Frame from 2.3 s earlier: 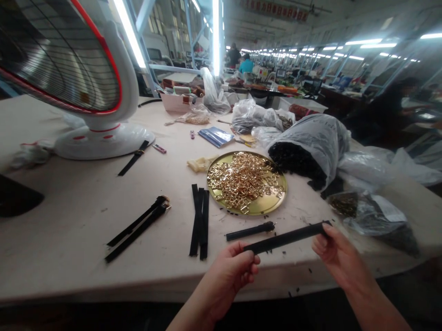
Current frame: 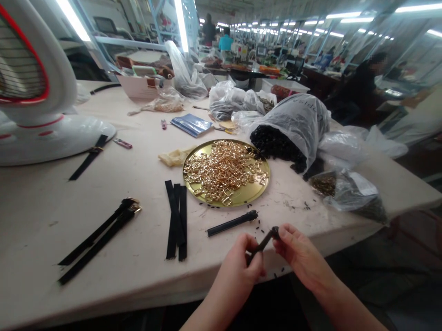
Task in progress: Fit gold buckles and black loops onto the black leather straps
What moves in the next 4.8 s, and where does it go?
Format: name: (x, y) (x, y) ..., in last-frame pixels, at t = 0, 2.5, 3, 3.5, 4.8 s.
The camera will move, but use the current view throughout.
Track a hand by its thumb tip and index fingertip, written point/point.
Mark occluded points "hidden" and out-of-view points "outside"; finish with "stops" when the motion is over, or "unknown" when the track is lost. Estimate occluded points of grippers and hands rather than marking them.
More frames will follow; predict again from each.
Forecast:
black leather strap: (259, 250) hidden (231, 239) (230, 255) (233, 240)
gold buckle: hidden (258, 175) (251, 221) (252, 237) (242, 220)
right hand: (280, 231)/(280, 234) (260, 178)/(257, 182) (251, 231)/(243, 225) (257, 257)/(254, 254) (249, 227)/(242, 222)

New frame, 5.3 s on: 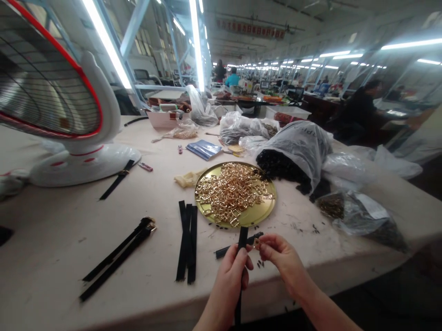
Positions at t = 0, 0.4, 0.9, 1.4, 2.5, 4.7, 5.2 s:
black leather strap: (240, 271) (255, 270) (258, 269) (253, 266) (257, 275) hidden hidden
gold buckle: (257, 244) (263, 249) (257, 267) (255, 263) (260, 271) hidden hidden
black loop: hidden hidden hidden hidden hidden (289, 189) (289, 205)
left hand: (248, 249)/(251, 254) (259, 270)/(262, 276) (260, 270)/(259, 282) (259, 264)/(253, 273) (259, 264)/(261, 282) unknown
right hand: (261, 247)/(260, 242) (269, 255)/(267, 247) (262, 270)/(264, 271) (262, 259)/(264, 269) (258, 281)/(265, 280) (290, 192)/(287, 184) (291, 203)/(287, 202)

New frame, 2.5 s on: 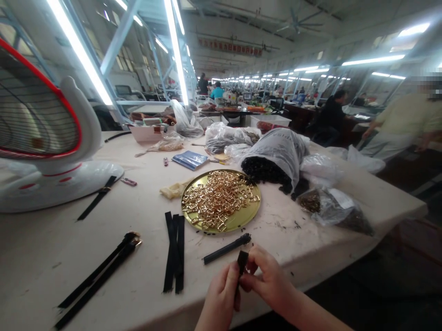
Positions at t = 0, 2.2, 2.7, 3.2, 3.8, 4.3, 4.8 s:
black leather strap: (240, 271) hidden hidden hidden (236, 249) (238, 270) (238, 272)
gold buckle: (242, 268) hidden hidden hidden (236, 247) (245, 263) (244, 262)
black loop: hidden (271, 190) (271, 205) (263, 211) (249, 236) (251, 254) (247, 269)
right hand: (241, 277)/(247, 275) (272, 193)/(269, 186) (272, 204)/(270, 202) (262, 209)/(261, 211) (251, 236)/(250, 233) (247, 259)/(248, 259) (249, 269)/(241, 259)

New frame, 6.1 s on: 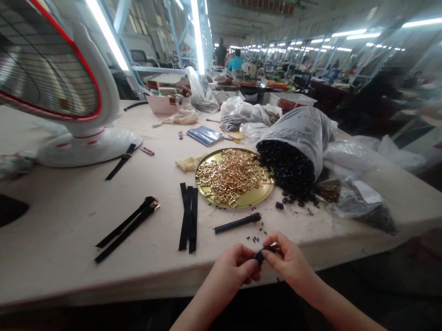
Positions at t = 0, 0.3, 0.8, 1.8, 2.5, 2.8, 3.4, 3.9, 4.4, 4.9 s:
black leather strap: (257, 258) (257, 264) (258, 265) (232, 286) (227, 266) (227, 275) (224, 257) (229, 278) (244, 279) (233, 261)
gold buckle: (274, 247) (274, 257) (271, 259) (266, 257) (266, 252) (262, 256) (261, 245) (266, 255) (261, 269) (250, 252)
black loop: (261, 256) (260, 261) (261, 264) (259, 264) (253, 257) (254, 261) (250, 249) (255, 263) (253, 275) (244, 257)
left hand: (258, 263)/(255, 262) (258, 270)/(257, 267) (258, 270)/(259, 270) (261, 262)/(253, 264) (258, 261)/(255, 262) (253, 258)/(253, 261) (254, 251)/(249, 250) (240, 267)/(250, 271) (247, 285)/(249, 294) (241, 265)/(242, 264)
right hand: (264, 254)/(266, 249) (269, 264)/(268, 263) (268, 265)/(265, 265) (263, 260)/(264, 256) (259, 251)/(261, 252) (259, 257)/(260, 255) (255, 246)/(256, 244) (262, 263)/(258, 250) (258, 273)/(258, 271) (249, 256)/(248, 256)

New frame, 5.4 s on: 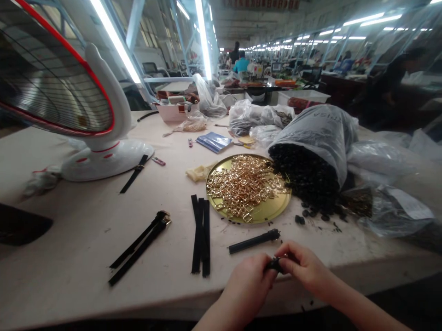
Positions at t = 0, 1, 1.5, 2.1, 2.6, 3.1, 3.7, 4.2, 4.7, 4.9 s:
black leather strap: (269, 267) (272, 274) (252, 243) stops
black leather strap: (200, 232) (200, 232) (198, 234) (227, 226) (258, 272) (306, 318) (305, 280) (291, 252) (296, 265) (297, 269)
gold buckle: (283, 259) (295, 265) hidden hidden (280, 242) stops
black loop: (276, 264) (286, 266) hidden hidden (273, 241) stops
left hand: (271, 271)/(274, 276) (286, 278)/(288, 280) (213, 224)/(211, 223) (213, 222)/(212, 225) (251, 275)/(250, 273) (309, 293)/(313, 298) (302, 256)/(303, 262) (296, 252)/(301, 245) (305, 271)/(305, 261) (310, 275)/(308, 268)
right hand: (278, 261)/(277, 262) (291, 283)/(280, 263) (273, 252)/(267, 236) (272, 254)/(264, 240) (295, 242)/(285, 240) (297, 251)/(285, 243) (292, 226)/(283, 224) (293, 223)/(291, 225) (309, 237)/(302, 230) (309, 238)/(302, 232)

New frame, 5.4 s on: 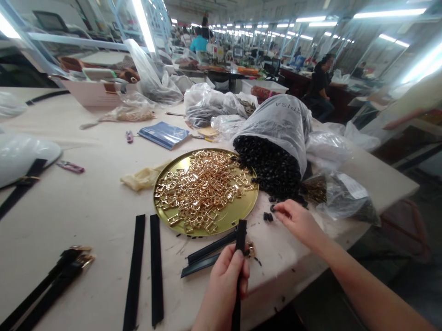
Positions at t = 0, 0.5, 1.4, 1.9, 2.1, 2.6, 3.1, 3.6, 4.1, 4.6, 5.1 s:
black leather strap: (238, 271) (240, 259) (243, 323) (236, 276) (221, 254) (212, 260) outside outside (239, 290) (240, 300) (245, 311)
gold buckle: hidden hidden hidden hidden (248, 192) (244, 217) (247, 283) (250, 286) (250, 261) (252, 272) (241, 309)
black loop: (273, 209) (269, 212) (270, 292) (248, 262) hidden hidden hidden hidden hidden hidden hidden
left hand: (246, 249)/(248, 251) (245, 253)/(248, 257) (253, 326)/outside (239, 276)/(240, 272) (221, 253)/(223, 262) (233, 254)/(227, 252) (249, 293)/(247, 301) (260, 303)/(257, 302) (241, 294)/(245, 299) (241, 312)/(246, 325) (247, 314)/(248, 324)
right hand: (276, 216)/(273, 212) (271, 217)/(263, 210) (271, 306)/(262, 291) (251, 257)/(246, 266) (248, 203)/(247, 201) (239, 222)/(241, 219) (252, 290)/(243, 274) (258, 297)/(250, 289) (257, 267)/(252, 257) (255, 277)/(249, 270) (251, 320)/(250, 309)

